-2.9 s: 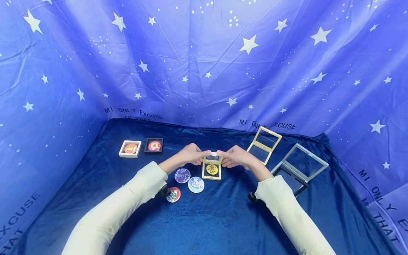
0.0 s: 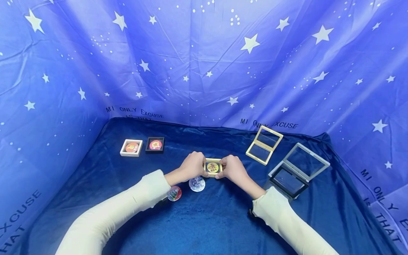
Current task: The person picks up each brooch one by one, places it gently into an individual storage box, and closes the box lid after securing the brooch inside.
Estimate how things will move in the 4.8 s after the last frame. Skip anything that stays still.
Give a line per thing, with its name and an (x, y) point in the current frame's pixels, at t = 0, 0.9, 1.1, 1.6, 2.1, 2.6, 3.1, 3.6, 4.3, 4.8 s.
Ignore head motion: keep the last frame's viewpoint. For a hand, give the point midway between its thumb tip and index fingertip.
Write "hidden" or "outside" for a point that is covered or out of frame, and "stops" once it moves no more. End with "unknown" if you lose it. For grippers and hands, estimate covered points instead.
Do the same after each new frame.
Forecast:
small pale yellow display box with yellow brooch: (213, 168) (213, 168) (213, 168) (213, 168) (213, 170) (213, 169) (211, 166) (195, 149) (181, 142) (179, 142)
left hand: (211, 174) (211, 174) (211, 174) (210, 171) (208, 168) (209, 169) (207, 167) (191, 151) (178, 143) (175, 144)
right hand: (224, 175) (225, 176) (225, 175) (224, 176) (228, 165) (258, 157) (295, 163) (308, 173) (308, 180) (308, 182)

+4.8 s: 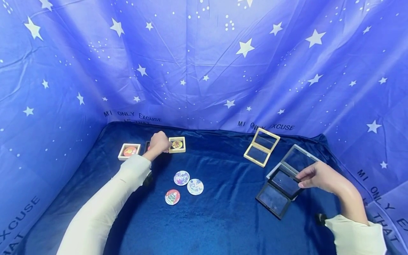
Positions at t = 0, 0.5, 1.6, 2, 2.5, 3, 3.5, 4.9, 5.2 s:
medium black hinged display box: (279, 191) (279, 191) (249, 170) (239, 165) (227, 162) (220, 161) (216, 162) stops
left hand: (173, 147) (172, 147) (172, 147) (172, 144) (186, 143) (199, 153) (202, 170) (203, 189) (203, 190)
right hand: (304, 183) (304, 181) (273, 158) (259, 151) (245, 146) (236, 145) (231, 145) stops

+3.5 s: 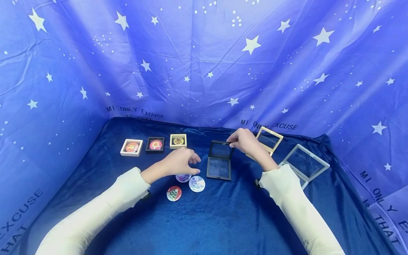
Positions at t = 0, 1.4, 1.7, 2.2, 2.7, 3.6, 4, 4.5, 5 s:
round white and blue brooch: (197, 184) (198, 184) (198, 184) (199, 184) (199, 184) (199, 181) (205, 173) (212, 166) (216, 166)
left hand: (204, 168) (205, 187) (205, 187) (205, 187) (205, 187) (205, 184) (211, 175) (219, 167) (222, 167)

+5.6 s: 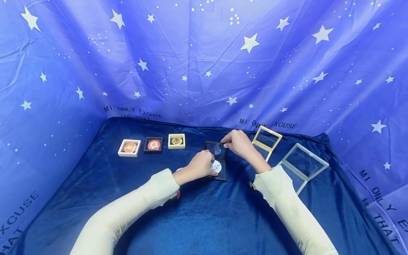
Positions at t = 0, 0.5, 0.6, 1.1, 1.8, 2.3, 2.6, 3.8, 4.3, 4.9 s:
left hand: (221, 169) (221, 170) (221, 170) (221, 171) (224, 159) (216, 139) (214, 140) (212, 147) stops

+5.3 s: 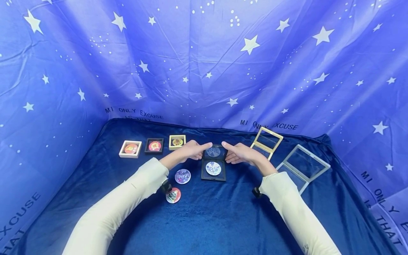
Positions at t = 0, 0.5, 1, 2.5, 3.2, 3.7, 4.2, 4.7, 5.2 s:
left hand: (213, 150) (213, 154) (214, 158) (212, 169) (211, 171) stops
right hand: (229, 151) (229, 152) (228, 157) (227, 168) (226, 171) stops

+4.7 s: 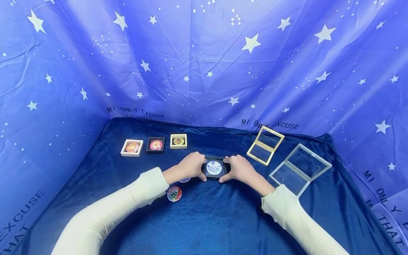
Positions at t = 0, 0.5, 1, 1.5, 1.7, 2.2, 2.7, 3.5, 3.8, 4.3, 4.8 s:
medium black hinged display box: (214, 168) (214, 168) (214, 169) (214, 169) (214, 169) (214, 168) (214, 168) (213, 165) (209, 158) (203, 148) (201, 145)
round white and blue brooch: (214, 168) (214, 168) (214, 168) (214, 168) (214, 168) (214, 168) (214, 168) (212, 164) (208, 157) (203, 147) (201, 145)
left hand: (212, 173) (212, 172) (213, 171) (209, 168) (208, 170) (208, 173) (209, 173) (207, 169) (202, 162) (198, 151) (196, 148)
right hand: (226, 171) (226, 171) (226, 172) (227, 171) (227, 169) (241, 146) (263, 126) (279, 126) (279, 129) (281, 131) (281, 133)

